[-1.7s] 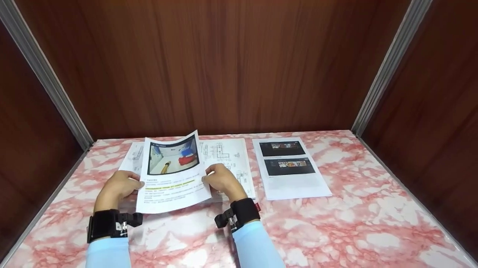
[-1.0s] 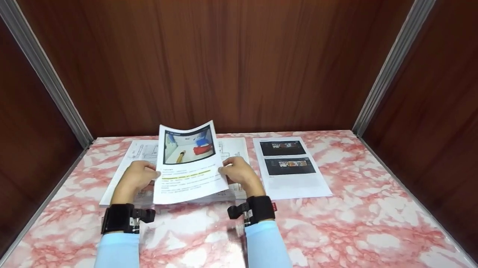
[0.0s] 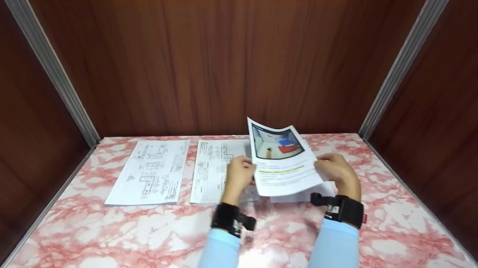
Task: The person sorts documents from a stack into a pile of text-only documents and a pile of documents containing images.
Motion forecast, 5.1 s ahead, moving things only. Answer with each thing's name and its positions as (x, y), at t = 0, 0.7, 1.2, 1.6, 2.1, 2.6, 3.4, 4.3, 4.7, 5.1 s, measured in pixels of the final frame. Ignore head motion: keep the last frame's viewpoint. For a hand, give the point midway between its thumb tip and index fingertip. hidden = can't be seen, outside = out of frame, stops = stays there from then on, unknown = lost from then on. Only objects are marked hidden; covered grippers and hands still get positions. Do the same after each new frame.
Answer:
sheet with red and blue photo: (282, 160) (294, 169) stops
left hand: (258, 161) (272, 168) stops
right hand: (317, 159) (328, 163) (324, 164) (328, 167) (329, 171) (330, 172) (331, 176) (330, 171) stops

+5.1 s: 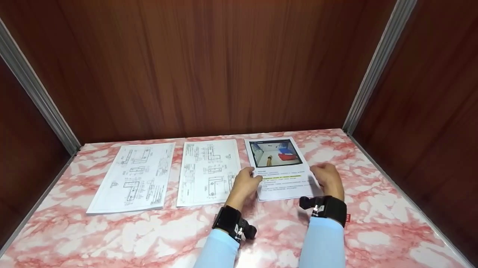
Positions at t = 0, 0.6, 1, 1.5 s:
left hand: (260, 169) (258, 157) (257, 150) (236, 132)
right hand: (316, 166) (320, 156) (319, 147) (312, 122)

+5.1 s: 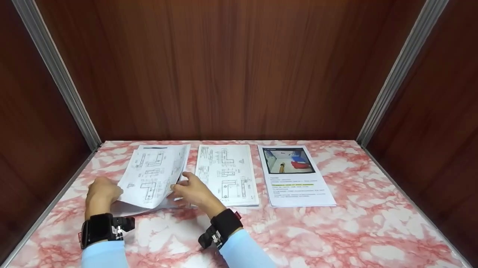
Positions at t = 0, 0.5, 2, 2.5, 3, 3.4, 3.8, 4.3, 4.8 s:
technical drawing sheet: (152, 176) (154, 174) (155, 171) (154, 180) (156, 175) (171, 161) (189, 157) (218, 156) (222, 167)
right hand: (180, 177) (186, 181) (187, 180) (186, 186) (192, 184) (206, 172) (225, 164) (251, 161) (254, 171)

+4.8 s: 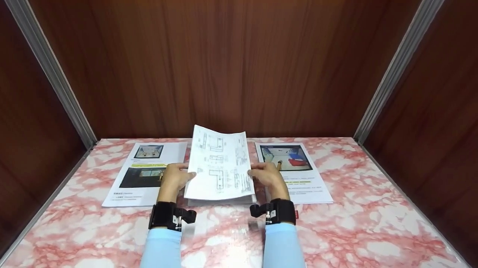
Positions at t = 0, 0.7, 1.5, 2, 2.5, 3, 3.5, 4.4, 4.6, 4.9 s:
left hand: (197, 168) (199, 175) (195, 172) (198, 172) (199, 173) (199, 172) (199, 171) (194, 143) (178, 140) (148, 151)
right hand: (252, 168) (253, 174) (257, 174) (255, 171) (256, 171) (255, 170) (256, 170) (250, 146) (238, 144) (207, 156)

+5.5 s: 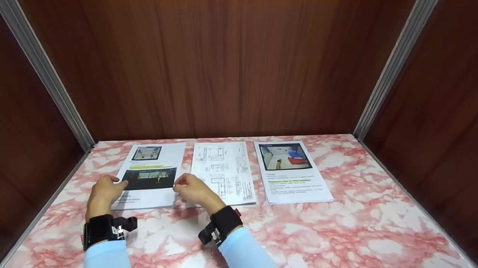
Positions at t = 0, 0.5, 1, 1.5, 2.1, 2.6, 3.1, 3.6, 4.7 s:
sheet with small photo and large dark photo: (149, 174) (149, 174) (148, 175) (150, 181) (156, 175) (170, 163) (184, 157) (215, 150) (292, 159)
left hand: (126, 178) (125, 180) (121, 180) (125, 194) (131, 185) (144, 172) (156, 164) (190, 158) (265, 167)
right hand: (178, 184) (175, 188) (178, 179) (184, 185) (195, 179) (207, 171) (220, 167) (251, 161) (324, 167)

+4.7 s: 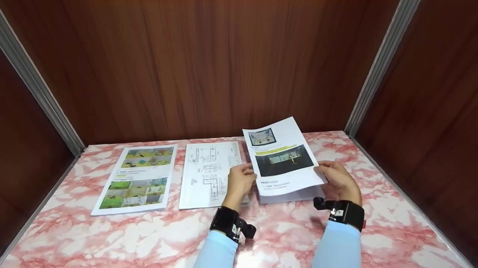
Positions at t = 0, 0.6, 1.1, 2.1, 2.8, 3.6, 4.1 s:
sheet with small photo and large dark photo: (282, 158) (285, 164) (284, 167) stops
left hand: (257, 167) (263, 174) (263, 174) (262, 174) (263, 174) (262, 167) (262, 165)

